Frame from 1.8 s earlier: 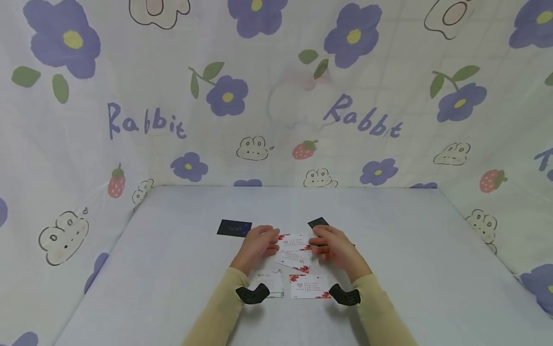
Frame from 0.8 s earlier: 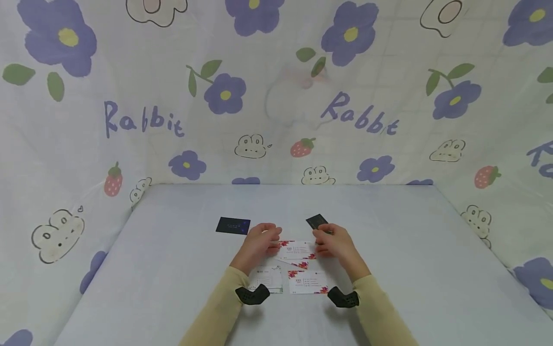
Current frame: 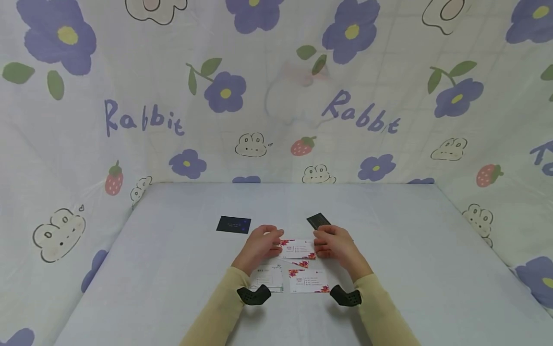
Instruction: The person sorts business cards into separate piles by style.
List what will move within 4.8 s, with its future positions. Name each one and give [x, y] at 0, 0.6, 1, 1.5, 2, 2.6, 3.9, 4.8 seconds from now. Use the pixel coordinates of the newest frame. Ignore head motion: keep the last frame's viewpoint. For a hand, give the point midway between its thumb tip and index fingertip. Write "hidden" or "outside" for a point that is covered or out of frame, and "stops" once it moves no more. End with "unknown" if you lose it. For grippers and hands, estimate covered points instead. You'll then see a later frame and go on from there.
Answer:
white card with red flowers: [297, 249] [296, 250] [296, 248] [301, 261] [310, 278] stops
left hand: [283, 224] [283, 226] [283, 232] [290, 246] [297, 259] [297, 262] [265, 225] [273, 223]
right hand: [317, 225] [314, 231] [314, 228] [317, 239] [322, 251] [320, 255] [334, 235] [325, 228]

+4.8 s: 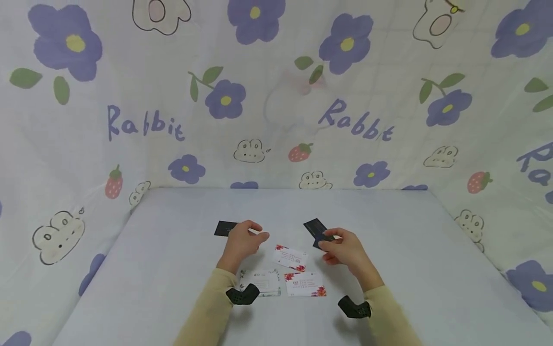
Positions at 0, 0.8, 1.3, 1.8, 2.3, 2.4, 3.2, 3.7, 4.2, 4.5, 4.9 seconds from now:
white card with red flowers: [290, 258] [290, 258] [286, 254] [287, 252] [290, 245] [290, 244] [301, 275] [305, 282] [304, 284] stops
left hand: [270, 227] [283, 231] [279, 230] [279, 230] [280, 232] [282, 232] [292, 261] [293, 266] [293, 268] [293, 268] [293, 256]
right hand: [322, 233] [308, 234] [308, 229] [306, 236] [309, 233] [310, 233] [314, 250] [316, 256] [316, 256] [316, 256] [320, 248]

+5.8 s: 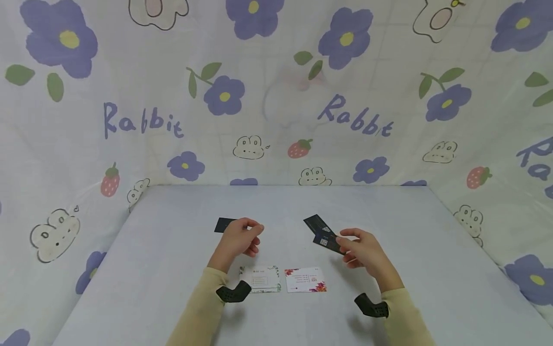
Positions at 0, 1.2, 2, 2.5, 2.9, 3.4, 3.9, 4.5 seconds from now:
dark card with blue accent: [224, 225] [231, 225] [240, 230] [278, 248] [321, 265] [346, 277] stops
left hand: [268, 222] [227, 210] [230, 213] [266, 234] [308, 250] [331, 260] stops
right hand: [337, 230] [262, 212] [263, 216] [293, 229] [333, 245] [355, 254] [360, 255] [360, 256]

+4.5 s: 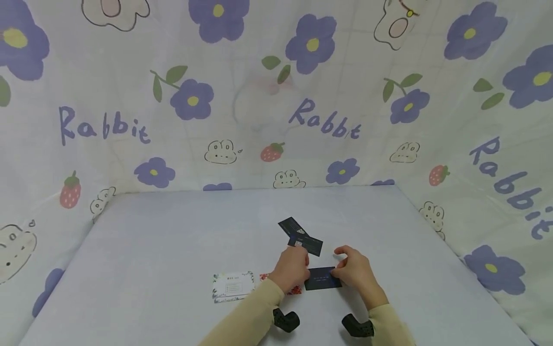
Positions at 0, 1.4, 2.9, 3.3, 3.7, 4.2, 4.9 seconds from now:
left hand: [308, 260] [236, 227] [297, 225] [295, 228] [294, 228] [293, 229] [293, 237]
right hand: [334, 255] [315, 220] [327, 224] [325, 224] [322, 225] [323, 228] [320, 230]

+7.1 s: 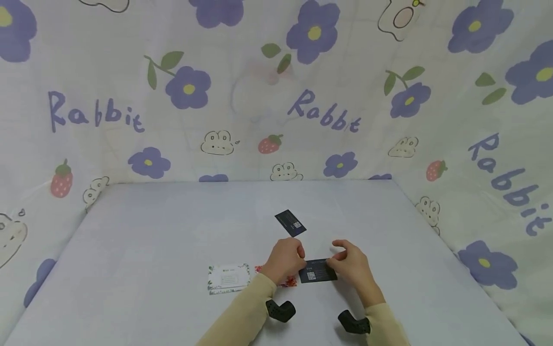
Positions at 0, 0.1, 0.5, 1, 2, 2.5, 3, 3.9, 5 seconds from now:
dark card with QR code: [290, 223] [290, 223] [290, 223] [290, 223] [290, 223] [290, 223] [291, 225] [288, 234] [286, 240]
left hand: [305, 252] [304, 248] [280, 224] [241, 217] [234, 217] [258, 212] [286, 207] [281, 219] [273, 219]
right hand: [330, 245] [331, 244] [328, 233] [316, 220] [311, 210] [310, 214] [308, 219] [308, 216] [304, 214]

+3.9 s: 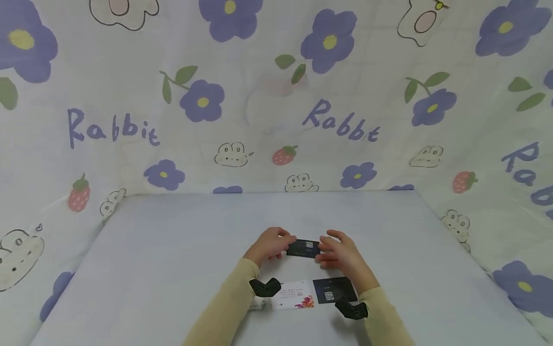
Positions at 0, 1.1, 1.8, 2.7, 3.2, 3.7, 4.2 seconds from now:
dark card with QR code: [303, 248] [301, 254] [300, 253] [301, 253] [308, 256] [334, 279] [336, 287]
left hand: [296, 232] [287, 232] [285, 232] [287, 238] [295, 244] [318, 263] [320, 270]
right hand: [324, 228] [320, 226] [324, 227] [317, 235] [324, 235] [348, 254] [351, 261]

